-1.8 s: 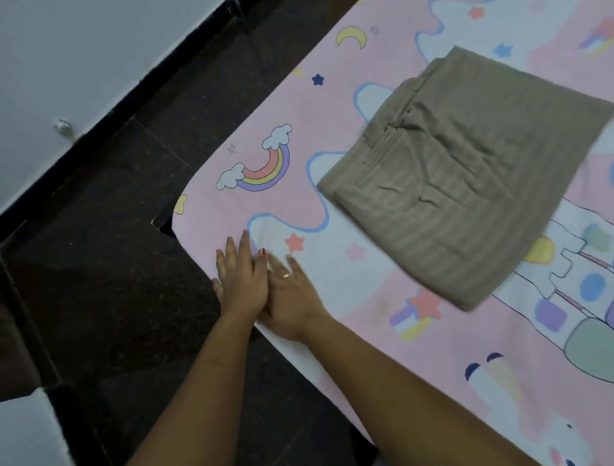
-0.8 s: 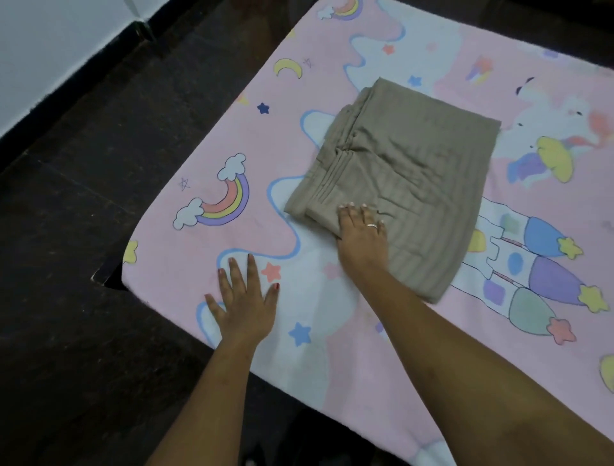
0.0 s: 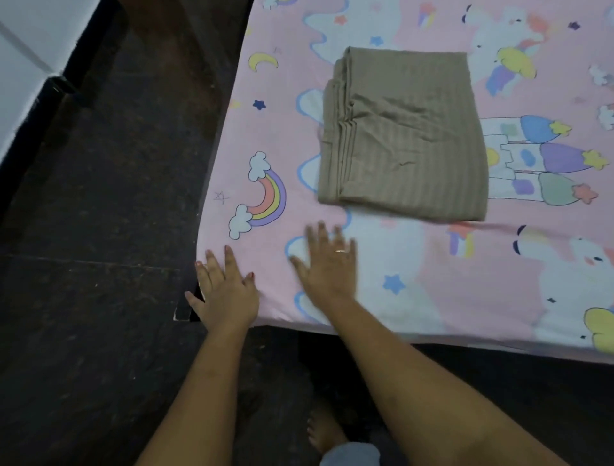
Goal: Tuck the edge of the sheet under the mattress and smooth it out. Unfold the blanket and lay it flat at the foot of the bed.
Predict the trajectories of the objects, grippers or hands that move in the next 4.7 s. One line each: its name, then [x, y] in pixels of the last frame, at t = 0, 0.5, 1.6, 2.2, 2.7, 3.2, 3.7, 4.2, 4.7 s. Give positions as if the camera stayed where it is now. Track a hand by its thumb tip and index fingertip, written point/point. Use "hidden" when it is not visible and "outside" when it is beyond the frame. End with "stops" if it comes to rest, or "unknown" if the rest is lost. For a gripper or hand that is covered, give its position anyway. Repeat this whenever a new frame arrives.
khaki striped blanket: [405, 135] [405, 135] [415, 92] [229, 154] [239, 192] [305, 41] [331, 55] [336, 34] [338, 41]
left hand: [248, 270]/[223, 244] [233, 240]/[214, 211] [239, 179]/[244, 166] [155, 110]/[173, 103] [208, 98]/[210, 103] outside [354, 17]/[378, 5] [377, 52]/[401, 53] [358, 54]/[380, 58]
right hand: [295, 258]/[308, 235] [358, 230]/[378, 217] [386, 96]/[385, 99] [106, 106]/[130, 113] [275, 132]/[294, 161] outside [386, 83]/[408, 94] [349, 34]/[363, 37] [332, 74]/[348, 93]

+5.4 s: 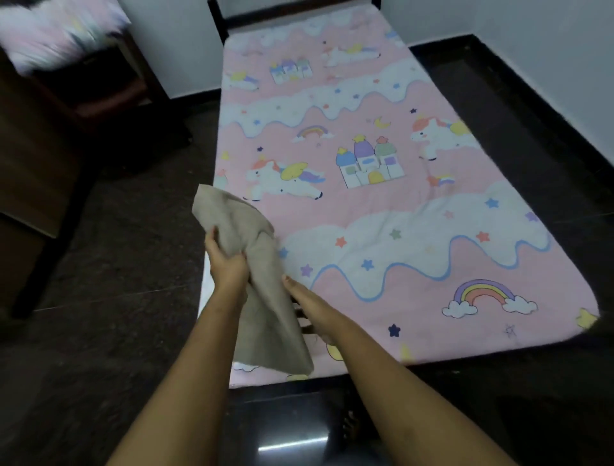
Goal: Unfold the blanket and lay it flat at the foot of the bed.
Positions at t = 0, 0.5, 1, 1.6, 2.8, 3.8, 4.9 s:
khaki striped blanket: [257, 283] [264, 176] [178, 250] outside outside outside outside
left hand: [242, 250]/[216, 224] [179, 98]/[166, 61] [144, 237]/[166, 236] [38, 104]/[76, 128] outside outside outside
right hand: [284, 276]/[278, 285] [371, 225]/[339, 248] [201, 156]/[255, 122] outside unknown

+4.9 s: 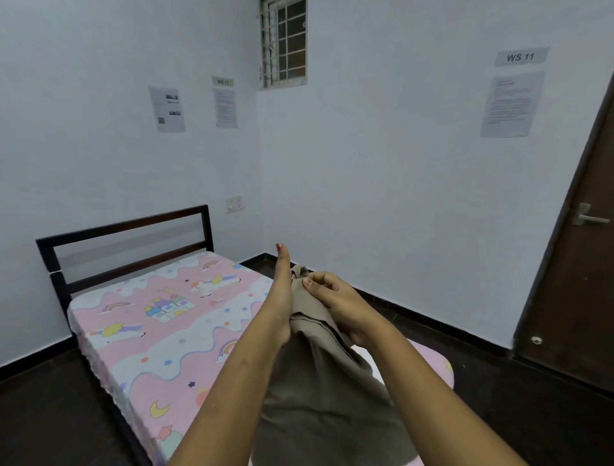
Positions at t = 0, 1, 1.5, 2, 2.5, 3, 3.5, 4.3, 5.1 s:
khaki striped blanket: [326, 389] [287, 319] [289, 304] [274, 346] [275, 353] [287, 355] [281, 336] [286, 312] [295, 324]
left hand: [285, 243]/[313, 277] [291, 253]/[288, 257] [259, 252]/[261, 260] [282, 270]/[285, 273] [289, 270]/[293, 275] [304, 275]/[316, 258] [307, 232]/[300, 243] [305, 249]/[304, 229] [278, 242]/[275, 240]
right hand: [302, 279]/[297, 282] [319, 250]/[310, 261] [343, 238]/[330, 245] [268, 272]/[278, 269] [309, 283]/[301, 278] [313, 259]/[300, 252] [328, 327]/[321, 319] [326, 213]/[315, 208] [377, 271]/[371, 268]

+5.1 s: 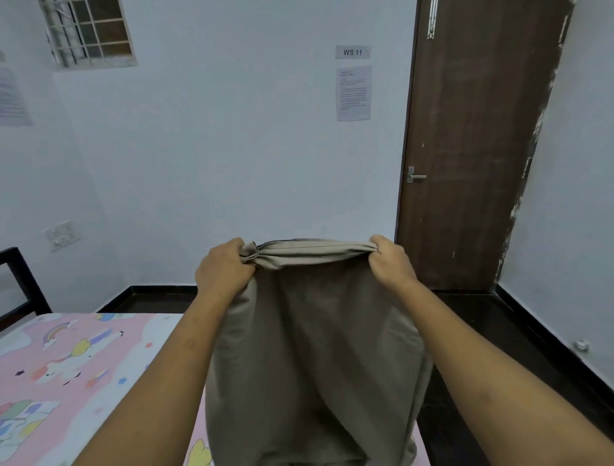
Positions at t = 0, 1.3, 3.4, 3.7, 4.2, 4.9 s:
khaki striped blanket: [315, 351] outside [277, 393] [262, 153] [267, 295] outside
left hand: [248, 261]/[242, 259] outside [237, 296]/[235, 297] [206, 36]/[195, 4] [206, 273]/[207, 268] outside
right hand: [380, 255]/[370, 254] outside [327, 302]/[333, 303] [343, 16]/outside [345, 257]/[338, 245] outside

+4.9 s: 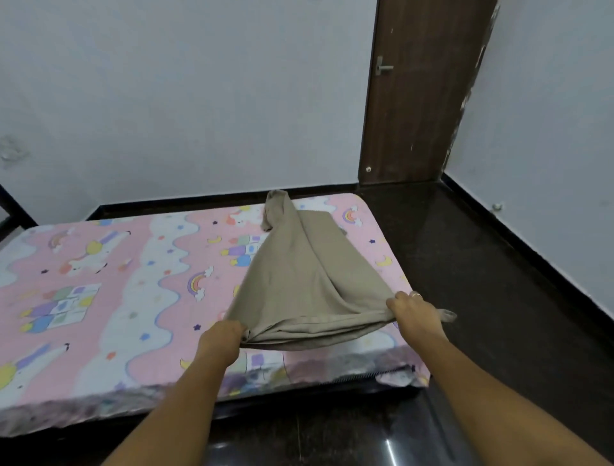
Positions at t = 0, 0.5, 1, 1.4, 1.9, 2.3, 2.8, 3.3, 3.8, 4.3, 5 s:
khaki striped blanket: [307, 283] [312, 320] [306, 343] [295, 197] [302, 279] [303, 322] [304, 309] [307, 307] [316, 310] [340, 315] [336, 312]
left hand: [230, 340]/[238, 334] [231, 407]/[230, 390] [228, 447]/[230, 430] [143, 180]/[152, 166] [224, 350]/[231, 343] [252, 436]/[256, 420] [300, 382]/[299, 362] [348, 366]/[346, 350] [376, 355]/[371, 340] [413, 374]/[406, 358] [373, 367]/[364, 351]
right hand: [407, 312]/[393, 305] [425, 378]/[423, 349] [419, 396]/[416, 388] [430, 146]/[408, 111] [389, 320]/[380, 309] [391, 403]/[373, 390] [390, 375]/[384, 357] [373, 350]/[394, 342] [376, 344]/[385, 328] [425, 377]/[433, 356] [425, 342]/[426, 340]

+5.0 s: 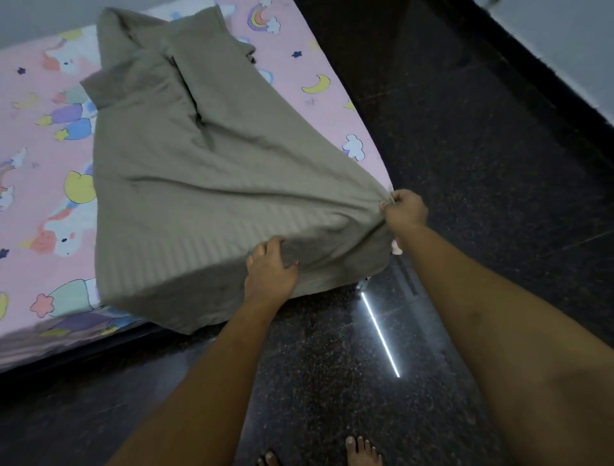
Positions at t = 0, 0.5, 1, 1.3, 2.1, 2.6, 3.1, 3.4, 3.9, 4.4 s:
khaki striped blanket: [221, 183] [201, 169] [200, 152] [212, 151] [228, 116] [216, 85] [193, 43] [198, 36] outside [211, 41]
left hand: [295, 260]/[282, 238] [219, 231]/[206, 215] [207, 167]/[199, 153] [230, 150]/[223, 137] [309, 90]/[289, 88] [266, 39]/[253, 48] outside/[210, 12] [231, 6]/[219, 21] outside [240, 5]/[241, 19]
right hand: [383, 204]/[385, 201] [320, 164]/[345, 161] [303, 122]/[315, 128] [298, 115]/[318, 129] [300, 78]/[303, 89] [269, 47]/[268, 63] [248, 22]/[225, 19] outside outside [214, 13]/[200, 21]

